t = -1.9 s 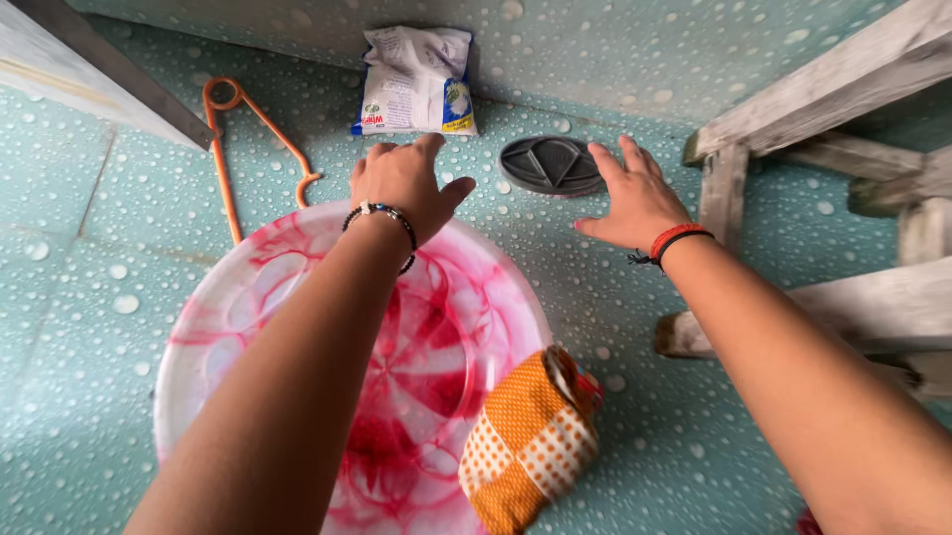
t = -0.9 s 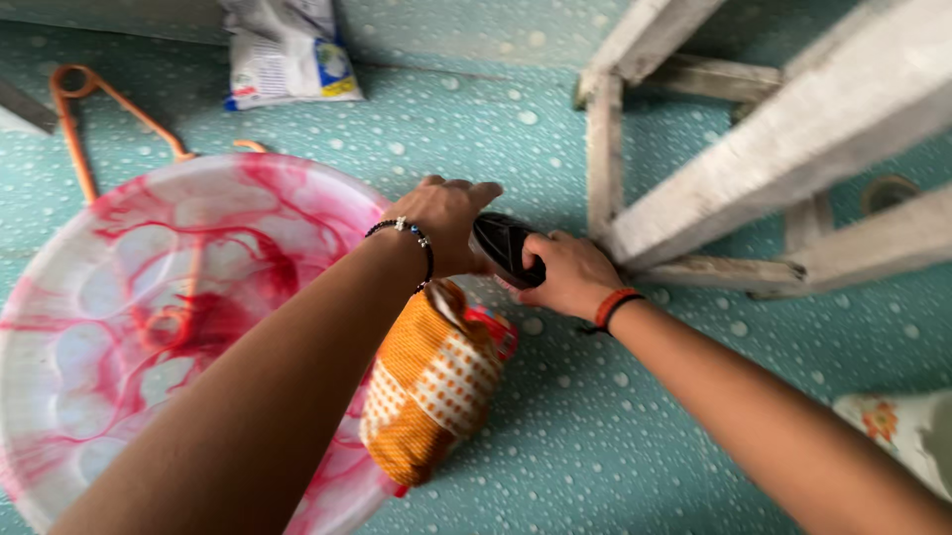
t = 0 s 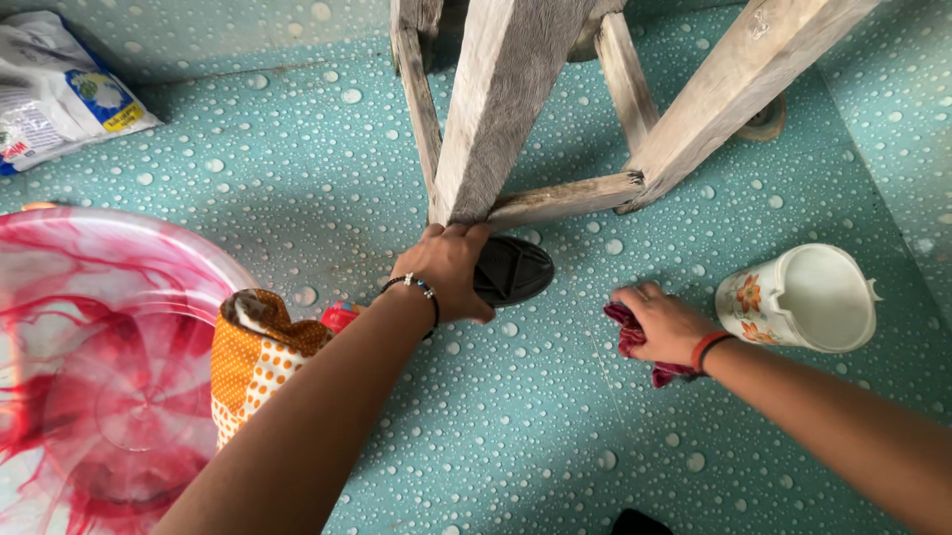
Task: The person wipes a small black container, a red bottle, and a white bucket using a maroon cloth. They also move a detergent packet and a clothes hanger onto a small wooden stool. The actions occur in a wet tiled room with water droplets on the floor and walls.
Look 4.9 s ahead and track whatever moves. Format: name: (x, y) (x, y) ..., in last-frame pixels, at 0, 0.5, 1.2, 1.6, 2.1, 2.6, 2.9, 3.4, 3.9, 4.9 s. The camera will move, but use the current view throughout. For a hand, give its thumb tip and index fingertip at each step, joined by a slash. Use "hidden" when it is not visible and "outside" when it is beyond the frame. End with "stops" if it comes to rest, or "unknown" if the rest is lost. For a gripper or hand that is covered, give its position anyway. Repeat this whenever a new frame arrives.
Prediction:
black oval scrub brush with pink bristles: (509, 270) (514, 262) (478, 267) (470, 269) (456, 274) (449, 268) (446, 272) (450, 254) (449, 256) (458, 258)
maroon cloth: (643, 339) (615, 265) (495, 247) (490, 264) (477, 291) (454, 265) (456, 276) (522, 267) (494, 280) (497, 261)
left hand: (485, 321)/(482, 229) (491, 315)/(480, 219) (475, 313)/(459, 216) (455, 320)/(445, 235) (440, 321)/(440, 218) (459, 312)/(444, 199) (444, 312)/(442, 211) (435, 301)/(416, 202) (445, 304)/(436, 209) (444, 310)/(444, 210)
right hand: (630, 351)/(615, 296) (592, 253)/(568, 223) (496, 267)/(474, 259) (514, 284)/(486, 281) (494, 296)/(476, 288) (462, 291)/(436, 264) (461, 294)/(439, 280) (543, 249)/(518, 238) (508, 256)/(487, 243) (516, 290)/(503, 274)

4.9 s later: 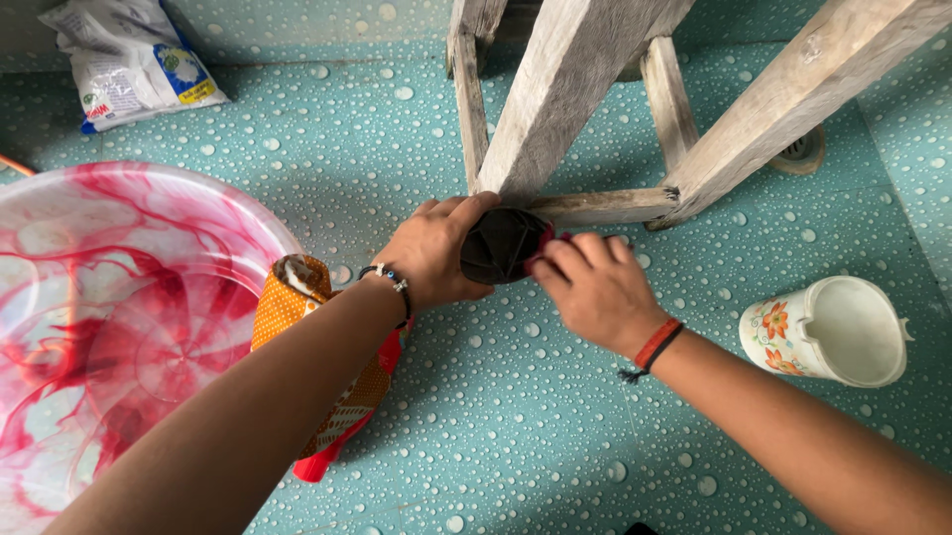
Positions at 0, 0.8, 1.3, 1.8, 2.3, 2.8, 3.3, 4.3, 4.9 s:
black oval scrub brush with pink bristles: (501, 245) (509, 251) (596, 288) (620, 223) hidden outside outside outside outside
maroon cloth: (543, 247) (632, 273) (686, 273) stops
left hand: (482, 295)/(492, 198) (493, 300)/(481, 196) (562, 346)/(564, 248) (534, 215)/(494, 172) outside outside outside outside outside
right hand: (552, 283)/(541, 266) (627, 269)/(629, 244) (610, 360)/(611, 228) (597, 292)/(586, 180) outside outside outside outside outside

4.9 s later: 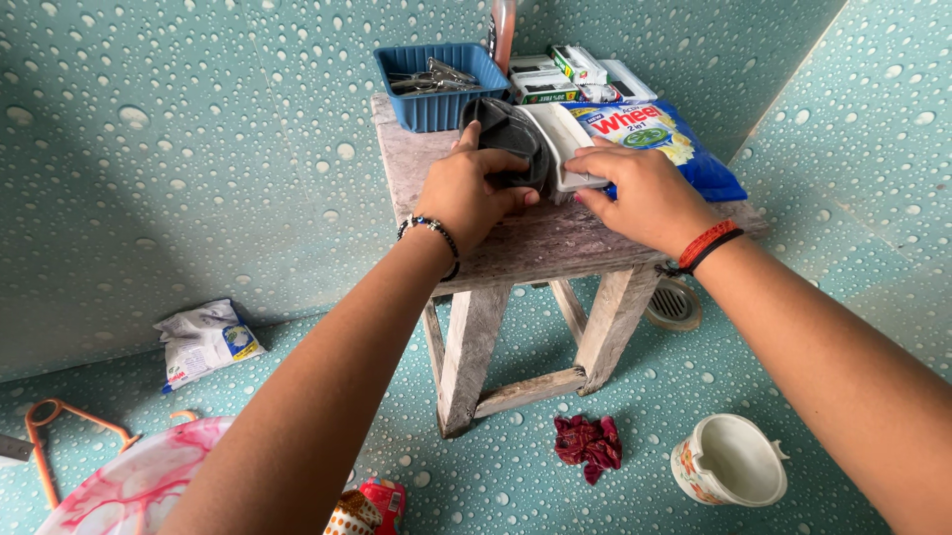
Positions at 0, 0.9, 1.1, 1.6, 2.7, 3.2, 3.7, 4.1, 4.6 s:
black oval scrub brush with pink bristles: (509, 144) (531, 139) stops
opened white and blue detergent packet: (208, 343) (208, 343) (208, 343) (208, 343) (218, 342) (271, 358) (344, 346) (478, 370) (408, 280)
left hand: (537, 203)/(520, 163) (392, 168)/(375, 151) (321, 256)/(303, 239) (210, 351)/(197, 341) (189, 349)/(195, 312) (266, 327)/(277, 327) (347, 295)/(364, 291) (496, 297)/(493, 289) (424, 188)/(433, 183)
right hand: (578, 195)/(572, 165) (542, 202)/(537, 154) (387, 328)/(368, 310) (308, 341)/(296, 316) (264, 328)/(264, 323) (295, 328)/(298, 319) (392, 338)/(388, 287) (525, 383)/(494, 295) (468, 278)/(463, 230)

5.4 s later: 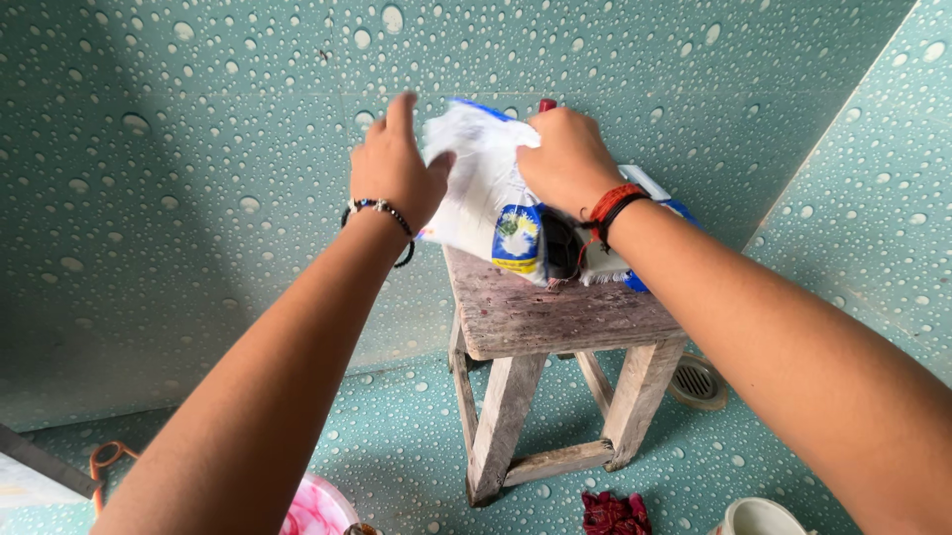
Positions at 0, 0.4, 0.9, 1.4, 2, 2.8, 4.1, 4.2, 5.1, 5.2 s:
black oval scrub brush with pink bristles: (559, 244) (559, 244) (559, 244) (559, 244) (559, 244) (559, 244) (559, 244) (559, 244) (554, 224) (553, 221)
opened white and blue detergent packet: (483, 190) (515, 228) (526, 221) (491, 268) (515, 251) (494, 233) (485, 239) (488, 239) (497, 231) (497, 231)
left hand: (449, 157)/(410, 94) (508, 241)/(479, 213) (525, 231)/(515, 199) (511, 166)/(506, 146) (507, 232)/(484, 190) (479, 244)/(460, 205) (446, 235)/(434, 205) (471, 229)/(463, 199) (529, 242)/(522, 205) (529, 242)/(522, 205)
right hand: (523, 154)/(532, 151) (525, 196)/(531, 206) (535, 206)/(530, 196) (503, 265)/(491, 210) (536, 253)/(542, 221) (487, 277)/(521, 203) (497, 304)/(481, 236) (494, 303)/(484, 232) (565, 273)/(553, 237) (566, 272)/(553, 238)

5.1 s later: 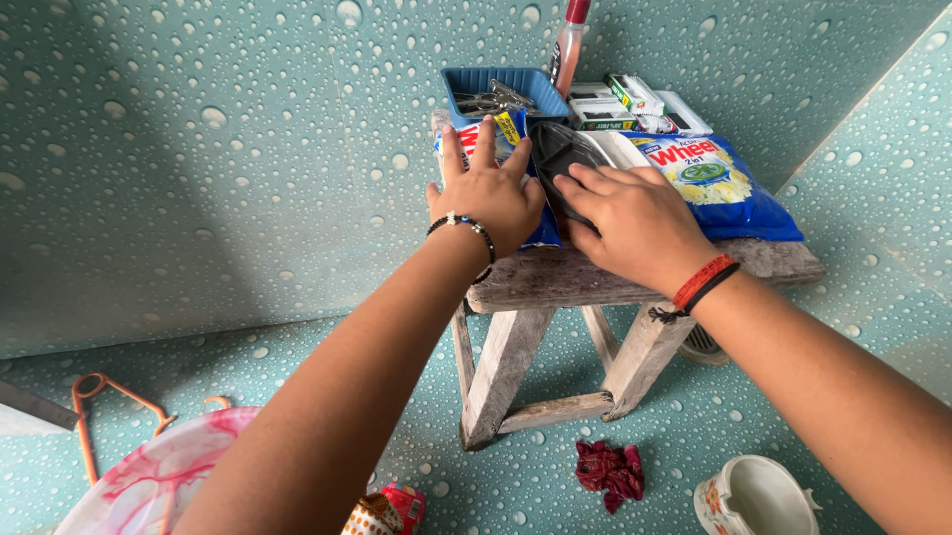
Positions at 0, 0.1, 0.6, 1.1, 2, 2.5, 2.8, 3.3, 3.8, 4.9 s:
black oval scrub brush with pink bristles: (568, 163) (567, 160) (570, 169) (563, 156) (560, 180) (578, 158) (576, 162) (573, 167) (565, 178) (566, 222)
opened white and blue detergent packet: (495, 171) (496, 170) (500, 174) (494, 169) (489, 168) (496, 170) (495, 170) (498, 166) (486, 208) (486, 208)
left hand: (533, 186)/(525, 141) (533, 186)/(525, 141) (533, 189)/(531, 148) (530, 191)/(524, 151) (519, 197)/(509, 157) (522, 203)/(522, 182) (521, 201)/(518, 178) (525, 196)/(521, 154) (588, 235)/(577, 178) (338, 310)/(345, 302)
right hand: (573, 224)/(560, 180) (573, 223)/(560, 182) (572, 226)/(562, 180) (556, 211)/(553, 170) (602, 227)/(597, 176) (595, 181)/(602, 157) (588, 182)/(600, 157) (586, 228)/(574, 196) (631, 237)/(625, 203) (448, 424)/(424, 413)

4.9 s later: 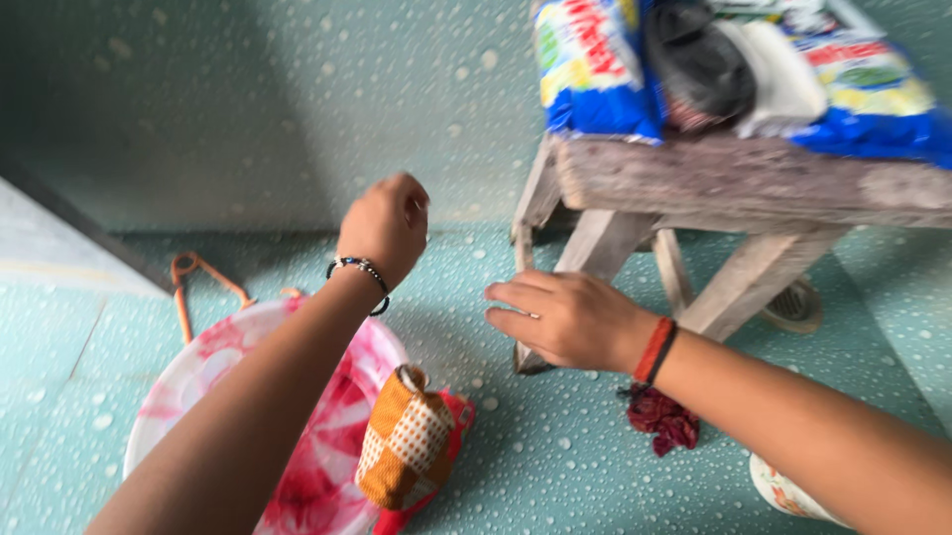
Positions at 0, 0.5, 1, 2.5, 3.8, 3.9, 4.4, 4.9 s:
maroon cloth: (662, 419) (662, 419) (655, 425) (501, 284) (405, 253) (392, 280) (483, 274) hidden
red bottle: (448, 443) (448, 443) (462, 434) (389, 276) (397, 280) (379, 270) (407, 291) (432, 287)
left hand: (415, 207)/(422, 200) (447, 343)/(457, 339) (462, 407)/(457, 376) (376, 246)/(355, 240) (446, 288)/(431, 257) (434, 281)/(413, 238) (442, 319)/(430, 258) (455, 272)/(442, 253)
right hand: (514, 330)/(492, 314) (573, 410)/(558, 386) (677, 473)/(661, 417) (517, 255)/(511, 246) (438, 256)/(450, 212) (433, 284)/(432, 243) (499, 230)/(491, 209) (473, 238)/(456, 241)

